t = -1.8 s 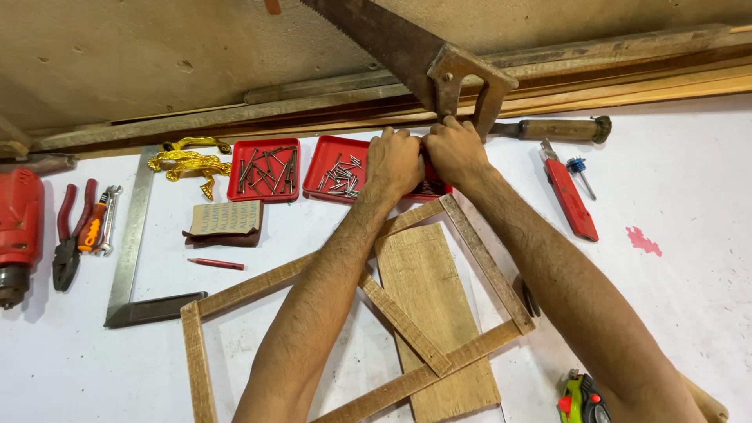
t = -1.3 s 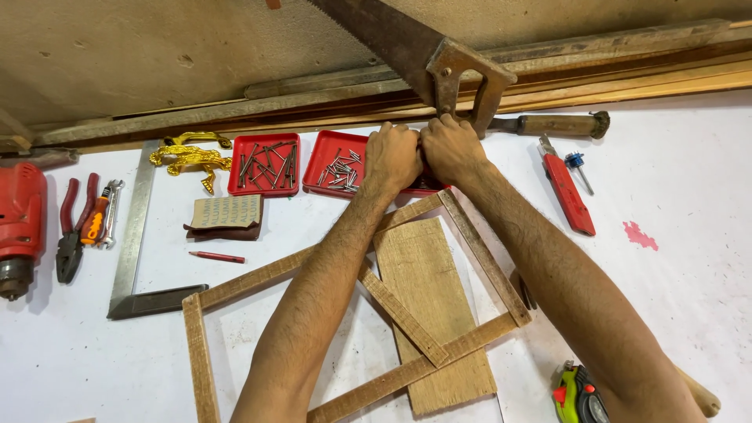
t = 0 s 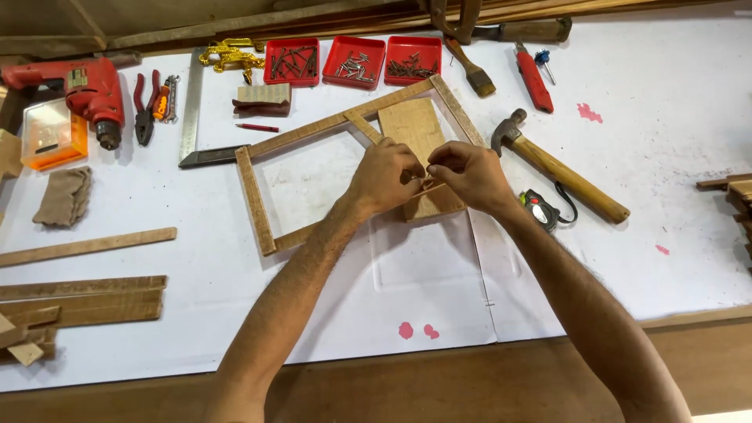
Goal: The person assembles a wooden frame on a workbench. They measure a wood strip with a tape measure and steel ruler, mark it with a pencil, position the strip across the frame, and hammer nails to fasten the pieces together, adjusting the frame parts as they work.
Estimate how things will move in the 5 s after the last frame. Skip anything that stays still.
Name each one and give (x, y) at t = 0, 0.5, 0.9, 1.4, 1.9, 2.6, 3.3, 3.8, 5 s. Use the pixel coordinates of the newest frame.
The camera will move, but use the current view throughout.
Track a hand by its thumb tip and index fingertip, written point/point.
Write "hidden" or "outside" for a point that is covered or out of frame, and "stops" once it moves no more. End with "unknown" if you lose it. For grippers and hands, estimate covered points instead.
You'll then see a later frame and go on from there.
claw hammer: (555, 169) (555, 169) (555, 169) (555, 169) (555, 169) (562, 174) (560, 165) (499, 172) (487, 177)
left hand: (419, 184)/(415, 176) (420, 190)/(416, 180) (419, 190)/(417, 179) (419, 185)/(416, 175) (426, 184)/(421, 177) (468, 167)/(462, 158) (479, 157)/(475, 148) (421, 185)/(422, 169) (430, 187)/(426, 179)
right hand: (432, 172)/(430, 163) (429, 184)/(429, 177) (428, 183)/(429, 175) (426, 180)/(424, 175) (487, 154)/(483, 149) (521, 161)/(529, 147) (516, 144)/(524, 136) (478, 165)/(477, 153) (471, 173)/(468, 180)

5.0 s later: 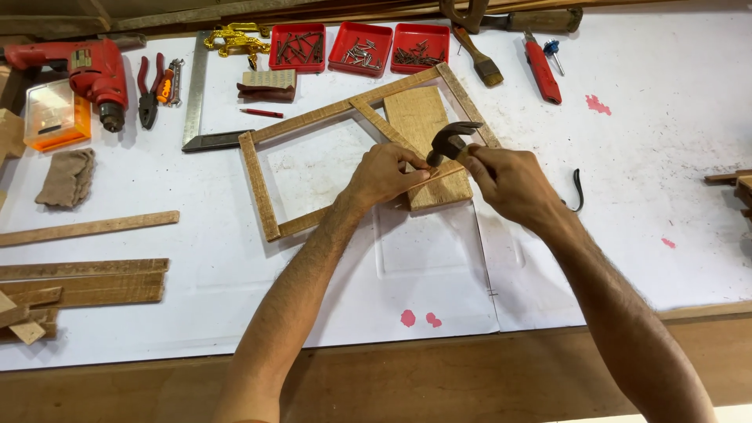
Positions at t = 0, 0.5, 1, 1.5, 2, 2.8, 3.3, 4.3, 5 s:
wooden frame: (368, 149) (354, 157) (367, 176) (380, 171) (377, 173) stops
claw hammer: (484, 168) (498, 162) (517, 158) (518, 162) (516, 170) (507, 171) (508, 166) (512, 157) (504, 180)
small nail: (430, 169) (427, 171) (444, 168) (452, 167) (453, 170) (445, 176) stops
left hand: (427, 178)/(424, 170) (422, 177)/(420, 168) (442, 170)/(436, 158) (446, 177)/(449, 164) (447, 174)/(441, 170) (443, 189)/(435, 175) (437, 180)/(432, 176) stops
right hand: (469, 164)/(465, 171) (483, 158)/(478, 146) (497, 155)/(494, 142) (502, 158)/(499, 144) (496, 173)/(493, 158) (491, 175)/(488, 159) (490, 172)/(488, 161) (490, 166)/(486, 152) (479, 181)/(476, 162)

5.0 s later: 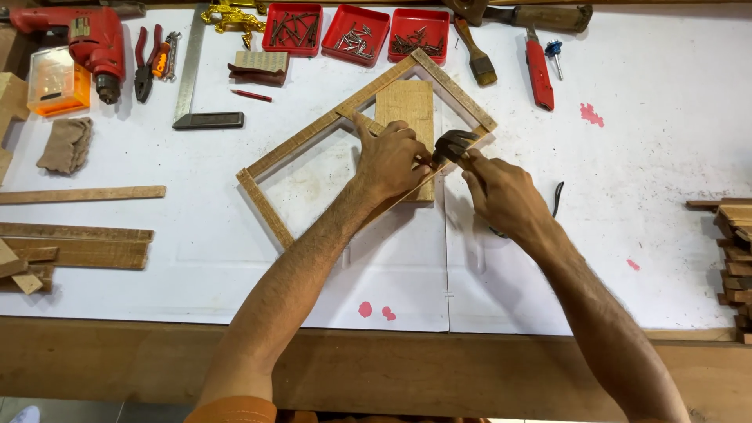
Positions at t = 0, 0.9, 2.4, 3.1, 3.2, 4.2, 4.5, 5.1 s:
wooden frame: (365, 152) (362, 152) (359, 157) (352, 152) (352, 148) (344, 113) (331, 123) (335, 136)
claw hammer: (484, 179) (504, 191) (578, 182) (584, 186) (584, 186) (580, 179) stops
left hand: (430, 170)/(424, 167) (416, 167)/(413, 164) (444, 180)/(430, 162) (438, 173)/(427, 171) (435, 178)/(428, 175) (385, 184)/(371, 173) (390, 175)/(362, 187) (376, 190)/(351, 193)
right hand: (466, 176)/(468, 156) (464, 173)/(466, 166) (540, 157)/(550, 136) (548, 162)/(554, 143) (539, 157)/(546, 136) (471, 141)/(463, 132) (463, 129)/(458, 119) (440, 175)/(466, 160)

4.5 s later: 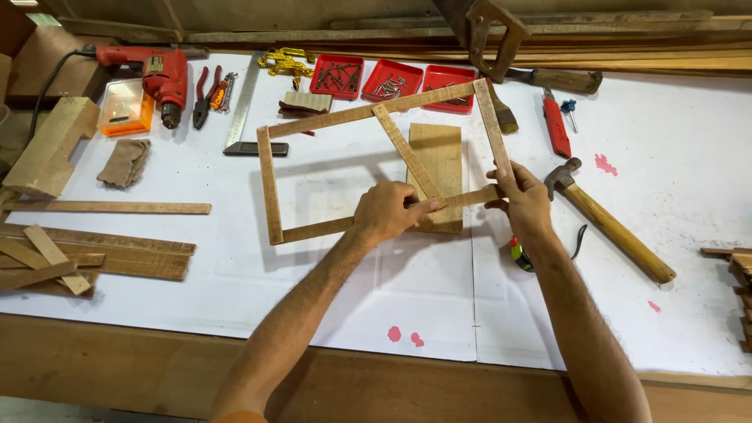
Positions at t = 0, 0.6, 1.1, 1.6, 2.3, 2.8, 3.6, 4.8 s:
wooden frame: (385, 161) (385, 173) (381, 175) stops
short brown wood strip: (35, 276) (35, 276) (35, 276) (35, 276) (35, 276) (35, 276) (35, 276) outside
left hand: (438, 207)/(409, 217) (422, 221)/(395, 223) (415, 223)/(391, 224) (417, 232)/(400, 222) (417, 233)/(393, 226) (419, 233)/(397, 224) (419, 238)/(398, 216) (50, 254)/(45, 251)
right hand: (503, 170)/(495, 162) (477, 210)/(500, 199) (471, 220)/(493, 205) (466, 217)/(473, 200) (451, 223)/(450, 214) (452, 221)/(452, 214) (454, 220)/(454, 213) (94, 276)/(97, 248)

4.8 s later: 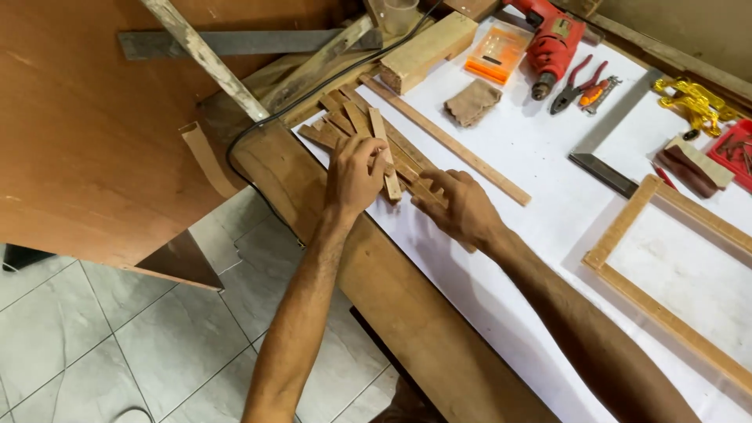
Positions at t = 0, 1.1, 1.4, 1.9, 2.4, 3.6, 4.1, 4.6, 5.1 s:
short brown wood strip: (341, 148) (406, 130) (547, 144) outside outside outside outside outside outside
left hand: (384, 152)/(381, 146) (395, 165)/(384, 135) (497, 183)/(499, 166) (742, 302)/(736, 294) outside outside outside outside outside
right hand: (413, 203)/(421, 175) (420, 173)/(422, 149) (534, 154)/(526, 151) outside outside outside outside outside outside

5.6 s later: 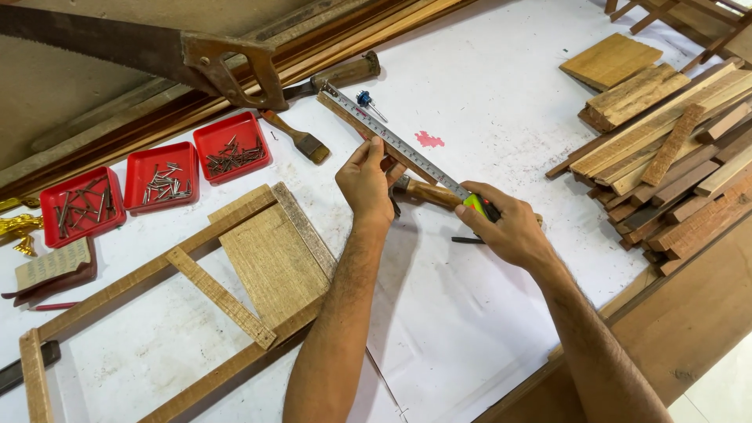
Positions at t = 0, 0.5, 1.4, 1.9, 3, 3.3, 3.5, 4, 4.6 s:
wooden frame: (188, 313) (188, 313) (188, 313) (188, 313) (188, 313) (188, 313) (188, 313) (188, 313) (181, 296)
green and black tape measure: (481, 210) (493, 209) (513, 191) (506, 180) stops
short brown wood strip: (378, 139) (434, 166) (448, 188) (319, 221) (261, 255) (261, 252) (262, 252) (263, 249) (265, 226)
left hand: (376, 140)/(386, 138) (431, 162)/(438, 169) (447, 188)/(445, 185) (313, 230)/(312, 219) (270, 320)/(260, 308) (270, 318)/(260, 309) (271, 317)/(262, 309) (277, 315)/(264, 300) (263, 324)/(248, 289)
right hand: (460, 212)/(465, 192) (478, 196)/(474, 196) (492, 187)/(502, 170) (329, 271)/(323, 257) (274, 283)/(284, 257) (270, 285)/(281, 250) (272, 285)/(279, 244) (274, 277)/(284, 252) (282, 260)/(287, 243)

